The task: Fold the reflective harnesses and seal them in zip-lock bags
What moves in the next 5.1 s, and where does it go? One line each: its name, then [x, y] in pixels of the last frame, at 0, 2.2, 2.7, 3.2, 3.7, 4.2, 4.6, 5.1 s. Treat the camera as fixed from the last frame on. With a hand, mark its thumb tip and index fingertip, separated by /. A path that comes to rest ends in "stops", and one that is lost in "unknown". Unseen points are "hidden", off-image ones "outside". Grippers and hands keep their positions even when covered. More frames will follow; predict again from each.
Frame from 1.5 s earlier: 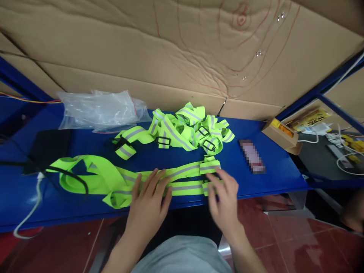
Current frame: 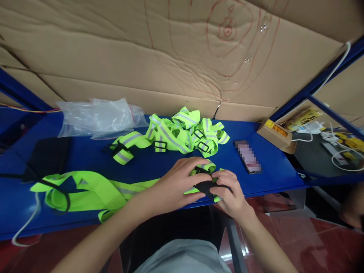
neon green reflective harness: [130, 193] hidden hidden [174, 178] [180, 176] [179, 179] [179, 177] [170, 170]

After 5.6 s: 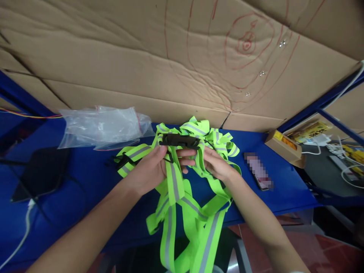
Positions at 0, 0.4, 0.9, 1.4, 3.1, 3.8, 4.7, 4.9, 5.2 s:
neon green reflective harness: [183, 193] [182, 194] [183, 197] [187, 202] [183, 191] [180, 189] [183, 182] [183, 183] [186, 187]
left hand: [168, 144]/[186, 149] [176, 145]/[186, 148] [190, 158]/[193, 159] [197, 168]/[195, 153] [194, 164]/[191, 154] unknown
right hand: [199, 151]/[188, 150] [203, 157]/[196, 162] [197, 152]/[195, 159] [190, 159]/[185, 159] [189, 146]/[171, 136] [182, 172]/[168, 134] [182, 146]/[185, 130] [183, 146]/[185, 130] [183, 152]/[182, 135]

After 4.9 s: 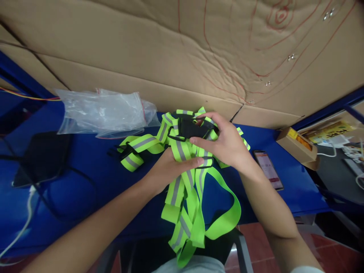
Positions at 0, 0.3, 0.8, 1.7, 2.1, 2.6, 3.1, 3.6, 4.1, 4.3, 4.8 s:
neon green reflective harness: [191, 180] [194, 185] [198, 179] [198, 177] [195, 175] [198, 176] [203, 173] [200, 179] [199, 172] [192, 182] [196, 174]
left hand: [207, 160]/[203, 143] [210, 166]/[210, 159] [199, 196]/[212, 163] unknown
right hand: [192, 139]/[195, 121] [192, 146]/[192, 126] [213, 149]/[211, 125] [196, 148]/[194, 125] [196, 142]/[194, 122] [192, 141]/[189, 126] [189, 150]/[183, 133] [186, 151]/[175, 137] [207, 147]/[190, 132] [207, 153]/[187, 151] [207, 155]/[202, 139]

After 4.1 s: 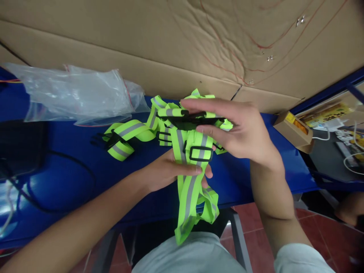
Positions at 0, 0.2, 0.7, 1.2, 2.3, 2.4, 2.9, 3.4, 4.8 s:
neon green reflective harness: [192, 159] [185, 169] [189, 161] [190, 168] [184, 156] [183, 157] [177, 156] [190, 161] [187, 159]
left hand: [204, 171]/[210, 161] [197, 151]/[205, 157] [199, 144]/[206, 149] [205, 158]/[204, 148] [190, 132]/[184, 120] [189, 131]/[181, 121] [173, 117]/[163, 103] [195, 148]/[189, 124] [202, 150]/[201, 145]
right hand: [200, 131]/[178, 113] [201, 139]/[178, 137] [201, 141]/[196, 124] [203, 140]/[199, 125] [189, 171]/[194, 152] [182, 184]/[189, 159] [206, 190]/[203, 189] [216, 138]/[211, 112] [204, 151]/[200, 125]

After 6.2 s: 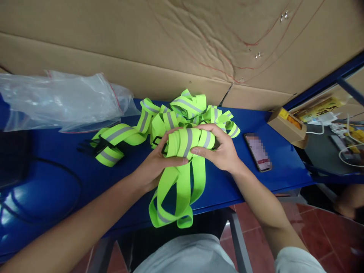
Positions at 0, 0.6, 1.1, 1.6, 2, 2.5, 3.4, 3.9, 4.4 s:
neon green reflective harness: [185, 155] [177, 158] [181, 152] [183, 151] [190, 146] [178, 149] [185, 153] [210, 132] [202, 136]
left hand: [193, 162]/[185, 135] [176, 144]/[184, 133] [186, 164]/[177, 128] [190, 162]/[185, 134] [184, 146]/[191, 140] unknown
right hand: [189, 152]/[193, 131] [192, 158]/[179, 153] [185, 155]/[185, 136] [184, 155]/[189, 141] [190, 149]/[194, 131] [189, 166]/[176, 147] [179, 169]/[190, 139] [205, 139]/[222, 120] [201, 141]/[213, 122]

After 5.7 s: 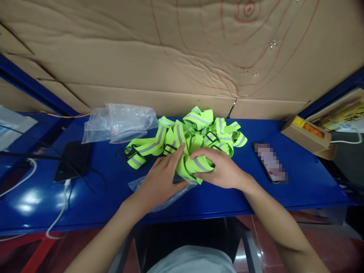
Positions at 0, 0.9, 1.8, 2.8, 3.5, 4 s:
neon green reflective harness: [195, 165] [193, 169] [201, 163] [216, 156] [214, 188] [203, 180]
clear zip-lock bag: [159, 191] [150, 199] [168, 192] [166, 171] [167, 177] [164, 179]
left hand: [189, 180]/[183, 144] [182, 177]/[182, 161] [192, 180]/[188, 162] [175, 187]/[191, 174] [176, 192]/[170, 164] [188, 197]/[189, 161]
right hand: [196, 174]/[190, 160] [185, 194]/[192, 140] [195, 169]/[199, 152] [217, 148]/[222, 139] [217, 176]/[222, 171] [207, 167]/[212, 163]

